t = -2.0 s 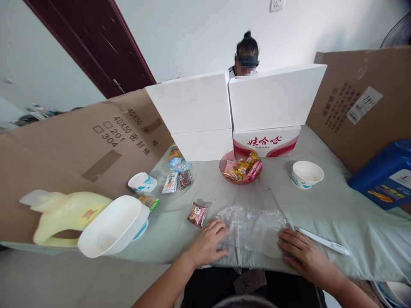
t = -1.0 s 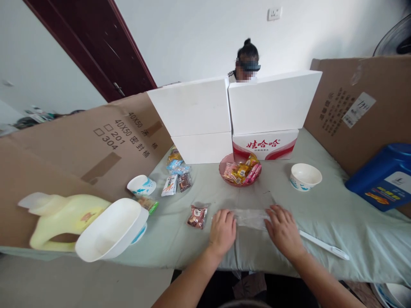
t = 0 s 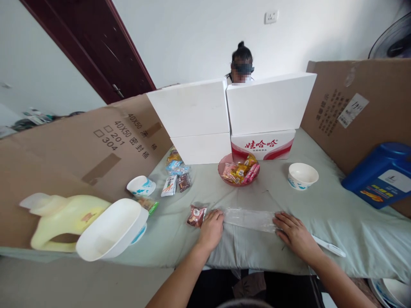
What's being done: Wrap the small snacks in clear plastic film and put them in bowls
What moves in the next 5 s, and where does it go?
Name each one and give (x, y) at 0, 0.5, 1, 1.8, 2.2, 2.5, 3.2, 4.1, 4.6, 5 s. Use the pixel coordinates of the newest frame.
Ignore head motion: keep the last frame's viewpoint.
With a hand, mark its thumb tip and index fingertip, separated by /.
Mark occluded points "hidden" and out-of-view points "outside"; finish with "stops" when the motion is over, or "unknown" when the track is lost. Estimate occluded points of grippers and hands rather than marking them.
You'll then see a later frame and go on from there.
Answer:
clear plastic film: (249, 220) (250, 234) (256, 232) (253, 223) (253, 218) (253, 218) (253, 216) hidden hidden hidden
clear plastic film: (197, 213) (197, 213) (197, 213) (197, 213) (197, 213) (197, 213) (197, 213) (197, 213) (197, 213) (218, 218)
red snack packet: (196, 216) (196, 216) (196, 216) (196, 216) (196, 216) (196, 216) (196, 216) (196, 216) (196, 216) (217, 220)
left hand: (219, 222)/(225, 217) (272, 279)/(270, 259) (253, 235)/(254, 238) (239, 213)/(238, 208) (253, 232)/(258, 230) (247, 227)/(252, 212) (245, 221)/(247, 220) (242, 221)/(245, 215) (232, 223)/(235, 215) (201, 214)/(203, 201)
right hand: (278, 231)/(273, 221) (275, 244)/(272, 243) (261, 239)/(251, 233) (257, 251)/(250, 242) (261, 248)/(253, 242) (256, 232)/(254, 234) (258, 204)/(257, 202) (295, 172)/(298, 170) unknown

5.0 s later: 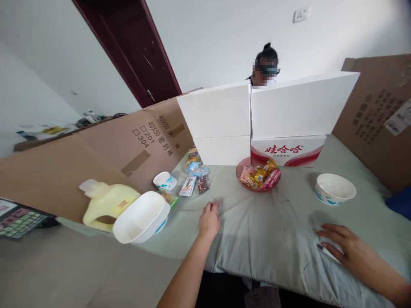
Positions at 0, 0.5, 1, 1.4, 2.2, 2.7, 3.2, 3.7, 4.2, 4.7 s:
clear plastic film: (235, 222) (264, 235) (263, 234) (269, 234) (246, 232) (244, 238) (256, 248) (246, 238) (246, 220) (256, 233)
red snack packet: (234, 224) (262, 235) (263, 235) (269, 235) (257, 231) (258, 231) (260, 232) (243, 173) (259, 162) (259, 162)
left hand: (217, 216)/(219, 203) (258, 228)/(258, 225) (253, 222)/(257, 223) (267, 235)/(267, 232) (212, 231)/(218, 231) (259, 271)/(261, 276) (255, 241)/(260, 222) (247, 175)/(246, 170) (269, 238)/(276, 232) (238, 263)/(244, 247)
right hand: (324, 243)/(317, 234) (335, 258)/(320, 247) (281, 244)/(266, 238) (314, 245)/(303, 235) (294, 240)/(289, 233) (269, 262)/(262, 252) (261, 251)/(266, 222) (260, 255)/(264, 225) (260, 253)/(265, 225) (277, 285)/(271, 241)

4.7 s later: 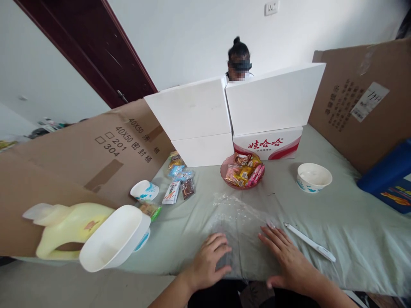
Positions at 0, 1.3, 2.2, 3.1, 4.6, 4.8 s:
clear plastic film: (244, 233) (244, 233) (247, 238) (246, 221) (250, 217) (246, 218)
left hand: (227, 267)/(232, 249) (219, 219)/(221, 214) (244, 262)/(245, 229) (214, 221)/(217, 221) (240, 232)/(236, 212) (223, 224)/(216, 208)
right hand: (268, 281)/(259, 237) (267, 212)/(267, 212) (256, 237)/(253, 215) (277, 226)/(273, 227) (273, 219)/(265, 214) (275, 215)/(269, 215)

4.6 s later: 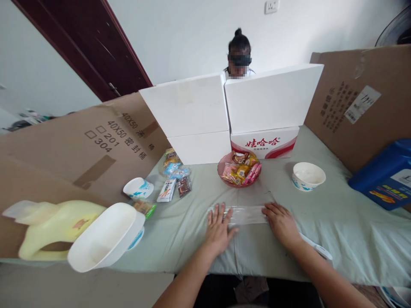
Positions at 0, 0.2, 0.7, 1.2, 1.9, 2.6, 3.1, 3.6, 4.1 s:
clear plastic film: (245, 215) (242, 215) (245, 229) (251, 232) (249, 230) (246, 230) (246, 234) (245, 219) (241, 220)
left hand: (235, 229)/(231, 209) (218, 221)/(212, 206) (268, 255)/(269, 245) (246, 224)/(247, 227) (240, 215)/(240, 216) (245, 223)/(252, 219) (250, 229)/(253, 219) (244, 226)/(250, 210) (235, 217)/(239, 201)
right hand: (267, 216)/(261, 212) (270, 212)/(264, 212) (270, 233)/(264, 231) (259, 239)/(254, 240) (262, 231)/(255, 227) (250, 255)/(239, 239) (250, 254)/(248, 256) (244, 231)/(242, 232) (240, 210)/(240, 210)

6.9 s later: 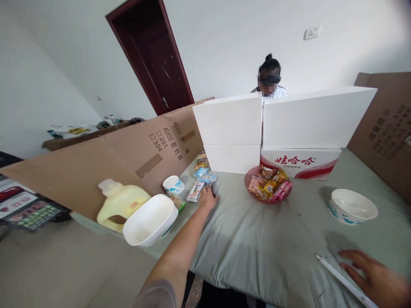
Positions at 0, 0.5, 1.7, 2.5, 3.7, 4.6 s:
clear plastic film: hidden (271, 254) (280, 253) (259, 249) (261, 256) (269, 270)
dark brown snack packet: (213, 191) (272, 257) (279, 256) (270, 254) (269, 258) (267, 265)
left hand: (218, 195)/(212, 186) (259, 236)/(261, 233) (266, 260)/(267, 258) (241, 262)/(240, 261) (270, 287)/(272, 295) (260, 270)/(266, 257)
right hand: (342, 262)/(338, 256) (337, 279)/(326, 267) (344, 280)/(334, 271) (290, 273)/(289, 264) (285, 251)/(276, 245) (280, 294)/(274, 242)

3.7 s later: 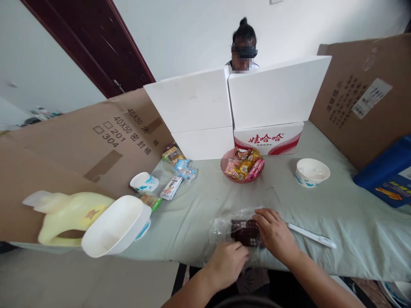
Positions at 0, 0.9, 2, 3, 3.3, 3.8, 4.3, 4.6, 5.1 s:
clear plastic film: (235, 233) (244, 243) (232, 223) (242, 229) (242, 227) (237, 226) (241, 234) (240, 232) (242, 235)
dark brown snack packet: (245, 232) (245, 238) (229, 159) stops
left hand: (247, 256)/(249, 261) (239, 244)/(244, 231) (252, 245)/(256, 243) (234, 215)/(233, 204) (234, 213)/(232, 196) (205, 276)/(215, 256) (212, 225)/(214, 227) (213, 220)/(215, 216) (252, 244)/(251, 224)
right hand: (259, 222)/(251, 219) (256, 258)/(251, 217) (253, 255)/(248, 219) (245, 227)/(247, 204) (248, 223)/(254, 200) (270, 275)/(257, 269) (273, 224)/(269, 219) (268, 217)/(268, 209) (268, 217)/(268, 208)

